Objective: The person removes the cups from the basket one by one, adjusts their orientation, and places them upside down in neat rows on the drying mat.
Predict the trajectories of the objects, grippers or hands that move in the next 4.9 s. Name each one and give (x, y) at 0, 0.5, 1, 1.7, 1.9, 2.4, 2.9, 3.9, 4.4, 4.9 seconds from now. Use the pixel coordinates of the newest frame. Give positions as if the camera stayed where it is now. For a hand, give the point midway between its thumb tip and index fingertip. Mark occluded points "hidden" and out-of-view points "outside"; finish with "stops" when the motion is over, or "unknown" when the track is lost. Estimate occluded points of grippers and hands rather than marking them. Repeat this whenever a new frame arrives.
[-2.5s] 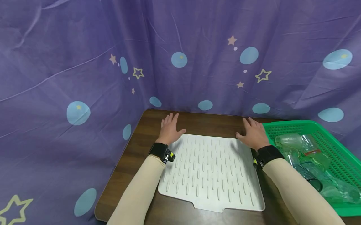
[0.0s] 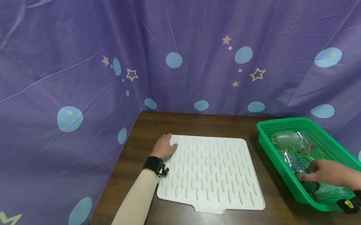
smoky gray glass cup: hidden hidden (306, 162) (297, 138) (276, 133) (230, 135) (206, 141) (180, 138) stops
left hand: (177, 139) (177, 139) (177, 140) (178, 136) (184, 132) (205, 133) (210, 141) (184, 139) stops

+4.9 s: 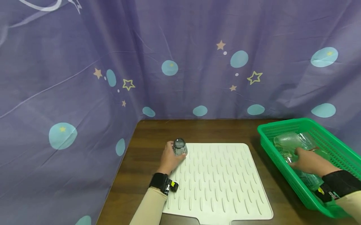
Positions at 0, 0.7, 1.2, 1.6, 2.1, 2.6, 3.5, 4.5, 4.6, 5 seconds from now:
clear glass cup: (294, 160) (300, 153) (275, 139) (255, 137) (226, 152) (212, 157) (205, 157) (204, 147) stops
left hand: (183, 149) (181, 140) (190, 145) (201, 152) (210, 155) (212, 156) (205, 160) (173, 150) (175, 149) (177, 144)
right hand: (296, 159) (306, 144) (287, 139) (268, 144) (236, 156) (222, 159) (207, 154) (210, 142) (209, 142) (221, 137)

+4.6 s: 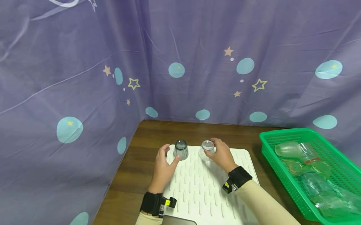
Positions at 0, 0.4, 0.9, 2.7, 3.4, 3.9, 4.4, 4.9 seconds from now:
green glass cup: (320, 169) (320, 169) hidden hidden (327, 158) (322, 150) (296, 149) (254, 153)
left hand: (177, 151) (180, 145) (187, 148) (183, 149) (186, 150) (188, 152) (196, 157) (206, 161)
right hand: (212, 146) (224, 141) (279, 138) unknown

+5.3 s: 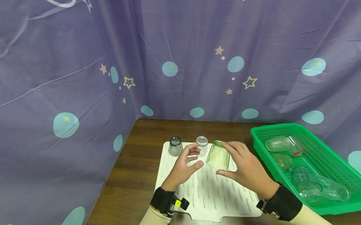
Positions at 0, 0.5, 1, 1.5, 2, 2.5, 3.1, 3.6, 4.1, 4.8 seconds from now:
green glass cup: (219, 156) (209, 161) (210, 168) (222, 153) (229, 150) stops
left hand: (204, 154) (209, 161) (211, 168) (200, 157) (181, 146) (180, 136) (181, 132) (179, 131) (175, 129) (175, 129)
right hand: (223, 158) (212, 166) (215, 161) (225, 149) (233, 148) (233, 148) (234, 148) (242, 137) (277, 142) (297, 173)

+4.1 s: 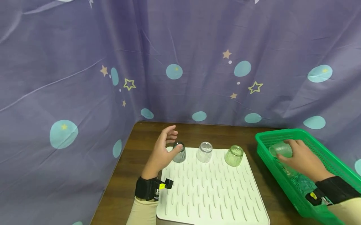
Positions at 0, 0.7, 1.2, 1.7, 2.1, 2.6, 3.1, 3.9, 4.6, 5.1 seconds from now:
blue glass cup: (305, 183) (305, 183) (304, 182) (303, 180) (302, 179) (305, 163) (271, 151) (212, 181) (177, 170) (179, 172)
left hand: (182, 136) (182, 137) (181, 136) (182, 136) (185, 138) (192, 150) (203, 161) (216, 181) (180, 172) (181, 173)
right hand: (285, 149) (304, 181) unknown

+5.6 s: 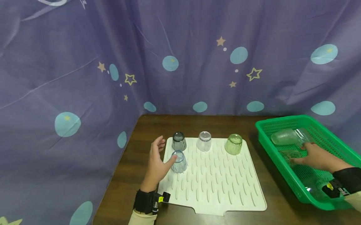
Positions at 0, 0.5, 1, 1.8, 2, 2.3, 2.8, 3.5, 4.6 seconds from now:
amber glass cup: (292, 157) (292, 157) (288, 152) (287, 151) (287, 151) (287, 151) (287, 151) (286, 150) (292, 151)
left hand: (172, 146) (172, 131) (169, 125) (173, 126) (173, 125) (174, 125) (179, 126) (182, 128) (190, 132)
right hand: (301, 153) (296, 159) (293, 155) (293, 153) (293, 152) (293, 152) (292, 152) (292, 152) (298, 151)

